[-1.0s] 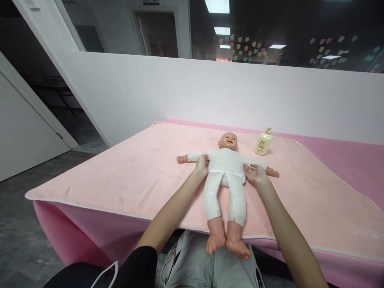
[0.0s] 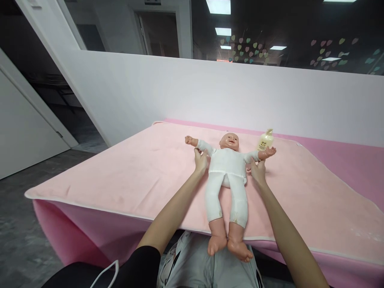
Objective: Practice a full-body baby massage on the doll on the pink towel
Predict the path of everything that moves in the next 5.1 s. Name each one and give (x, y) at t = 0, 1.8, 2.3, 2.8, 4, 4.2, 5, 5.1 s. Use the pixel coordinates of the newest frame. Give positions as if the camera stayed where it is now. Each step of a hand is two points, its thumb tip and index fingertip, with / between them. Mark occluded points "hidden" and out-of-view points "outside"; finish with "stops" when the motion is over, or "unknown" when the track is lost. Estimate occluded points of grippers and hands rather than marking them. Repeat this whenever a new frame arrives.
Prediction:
left hand: (206, 150)/(202, 146) (208, 153)/(204, 148) (220, 160)/(222, 148) (203, 150)/(203, 148) unknown

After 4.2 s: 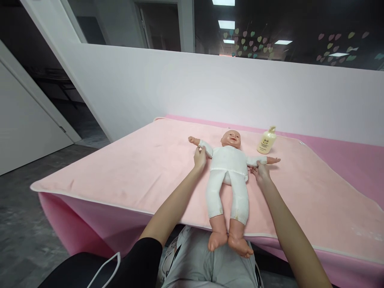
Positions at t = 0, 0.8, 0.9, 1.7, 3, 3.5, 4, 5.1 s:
left hand: (206, 147)/(206, 146) (203, 147)/(203, 145) (201, 147)/(202, 146) (201, 148)/(202, 147) (197, 147)/(201, 147) (219, 155)/(217, 144) (217, 153)/(214, 146) (183, 148)/(174, 146)
right hand: (256, 161)/(257, 160) (256, 160)/(258, 160) (258, 162)/(260, 162) (258, 161)/(260, 160) (260, 161)/(260, 161) (248, 160)/(249, 157) (251, 159)/(252, 158) (274, 160)/(272, 158)

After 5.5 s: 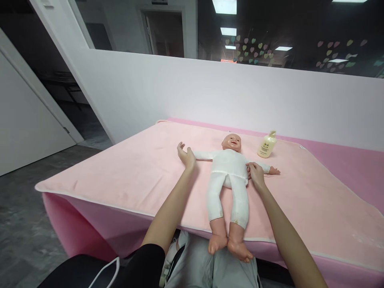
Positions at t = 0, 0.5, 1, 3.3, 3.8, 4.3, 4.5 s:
baby doll with white cloth body: (229, 170) (228, 171) (228, 169) (225, 178) stops
left hand: (188, 149)/(183, 142) (212, 158)/(210, 164) (213, 153)/(212, 153) (214, 154)/(214, 154) (216, 156)/(214, 154) (212, 154)/(213, 153) (215, 153)/(214, 160)
right hand: (249, 165)/(247, 166) (250, 167)/(250, 166) (252, 161)/(256, 165) (245, 165)/(244, 166) (246, 166)/(248, 167) (245, 166)/(247, 168) (244, 164)/(244, 169)

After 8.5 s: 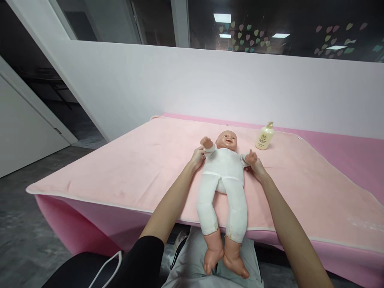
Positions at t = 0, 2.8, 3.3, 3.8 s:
baby doll with white cloth body: (223, 171) (229, 164) stops
right hand: (242, 158)/(244, 161) (251, 154)/(251, 152) (262, 155)/(260, 153) (270, 156)/(271, 156)

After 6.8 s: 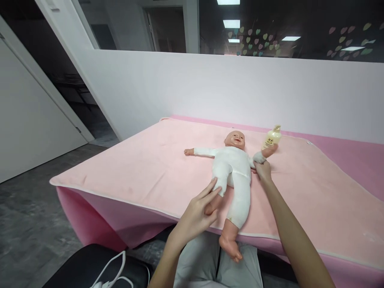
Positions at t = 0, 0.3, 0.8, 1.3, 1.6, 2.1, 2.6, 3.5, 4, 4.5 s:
left hand: (213, 210)/(223, 186) (211, 188)/(210, 167) (225, 187)/(233, 166) (213, 226)/(221, 196) (220, 175)/(224, 157) (202, 233)/(208, 209) (202, 153)/(204, 152) unknown
right hand: (253, 163)/(253, 159) (252, 164)/(247, 157) (251, 163)/(248, 158) (255, 160)/(256, 157) (251, 164)/(245, 157) (258, 158)/(261, 156) (277, 162)/(286, 162) (243, 180)/(246, 165) (223, 235)/(238, 218) (259, 213)/(291, 205)

